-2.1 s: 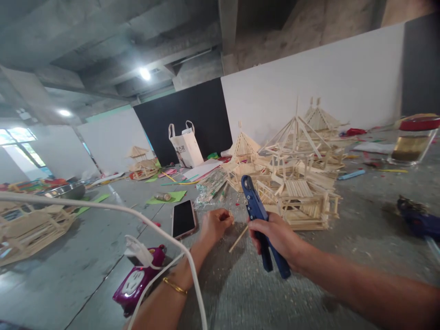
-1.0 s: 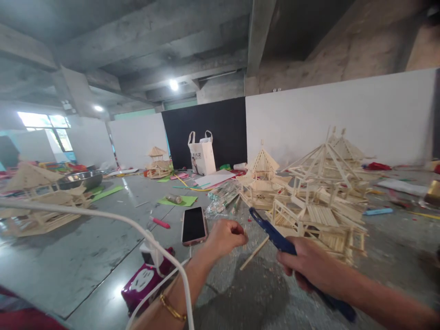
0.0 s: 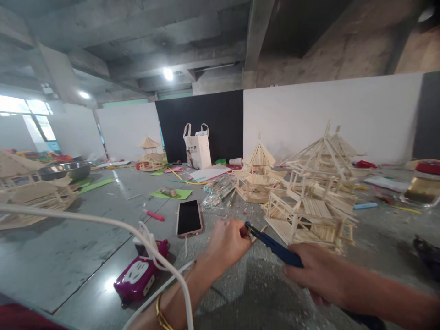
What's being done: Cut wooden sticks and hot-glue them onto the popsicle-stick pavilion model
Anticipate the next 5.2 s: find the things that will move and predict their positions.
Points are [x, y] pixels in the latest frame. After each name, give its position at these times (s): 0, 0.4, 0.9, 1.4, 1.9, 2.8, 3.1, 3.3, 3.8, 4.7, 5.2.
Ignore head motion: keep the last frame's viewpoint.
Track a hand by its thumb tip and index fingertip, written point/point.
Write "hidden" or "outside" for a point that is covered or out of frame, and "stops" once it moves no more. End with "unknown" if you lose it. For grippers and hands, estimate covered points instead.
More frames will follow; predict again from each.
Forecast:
blue cutting pliers: [287, 256] [280, 253] [274, 246] [269, 240] [269, 242] [278, 242] [277, 242] [277, 242] [272, 243] hidden hidden
short wooden stick: [247, 234] [244, 230] [241, 225] [236, 216] [231, 207] [237, 210] [237, 210] [236, 210] [234, 217] [233, 219] hidden
left hand: [243, 237]/[248, 241] [240, 235]/[245, 239] [236, 227]/[238, 229] [232, 221]/[235, 222] [229, 211]/[230, 221] [233, 213]/[235, 219] [234, 213]/[235, 218] [234, 213]/[234, 219] [234, 218]/[232, 222] [231, 218]/[231, 228] [231, 224]/[232, 230]
right hand: [287, 267]/[292, 275] [283, 261]/[289, 270] [264, 251]/[285, 271] [254, 247]/[270, 253] [274, 259]/[268, 259] [280, 259]/[278, 261] [280, 262]/[279, 264] [281, 260]/[278, 261] [261, 250]/[279, 262] unknown

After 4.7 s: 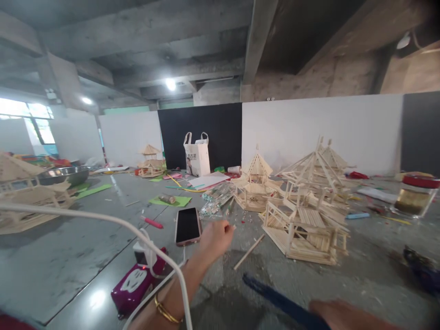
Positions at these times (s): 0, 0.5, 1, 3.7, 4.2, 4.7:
blue cutting pliers: hidden hidden [438, 221] [420, 236] stops
short wooden stick: [233, 227] hidden hidden [315, 255] [315, 256] [312, 249]
left hand: [231, 226]/[231, 236] [231, 232]/[232, 238] [243, 229]/[239, 232] [320, 260]/[315, 262] [320, 261]/[316, 262] [321, 248]/[313, 257]

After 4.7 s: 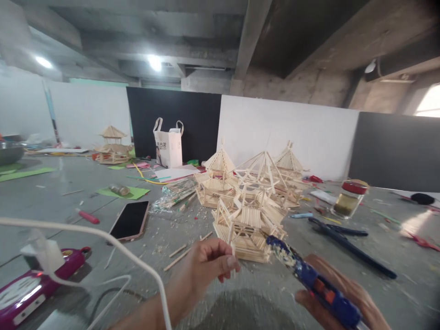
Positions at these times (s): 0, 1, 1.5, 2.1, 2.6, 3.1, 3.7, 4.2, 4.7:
blue hot glue gun: hidden [306, 267] [317, 309] [352, 259] stops
short wooden stick: [233, 258] [234, 259] [232, 261] [250, 241] [268, 237] [266, 222] [261, 214] stops
left hand: [240, 257]/[233, 266] [242, 259]/[234, 268] [237, 259]/[231, 266] [257, 238]/[247, 247] [269, 225]/[261, 239] [251, 203]/[253, 205] [254, 203]/[261, 204] stops

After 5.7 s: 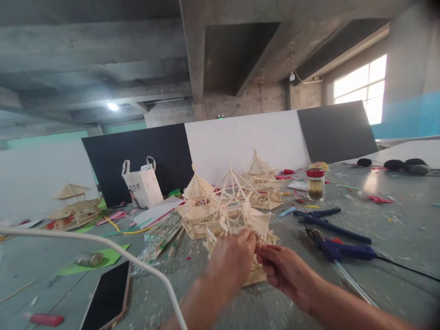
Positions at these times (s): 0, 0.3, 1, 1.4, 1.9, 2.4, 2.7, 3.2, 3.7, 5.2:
left hand: [249, 249]/[255, 247] [249, 254]/[254, 238] [251, 255]/[255, 237] [249, 252]/[256, 233] [251, 255]/[256, 234] [255, 254]/[255, 234] [256, 257]/[256, 235] [256, 257]/[256, 236] [238, 244]/[254, 233] unknown

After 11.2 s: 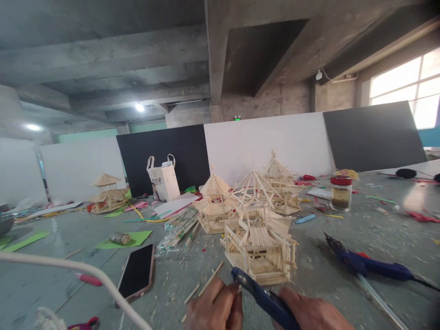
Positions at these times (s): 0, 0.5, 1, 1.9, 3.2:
blue cutting pliers: hidden [272, 309] [268, 309] [257, 299] outside
short wooden stick: hidden hidden [231, 288] [221, 276] [209, 270]

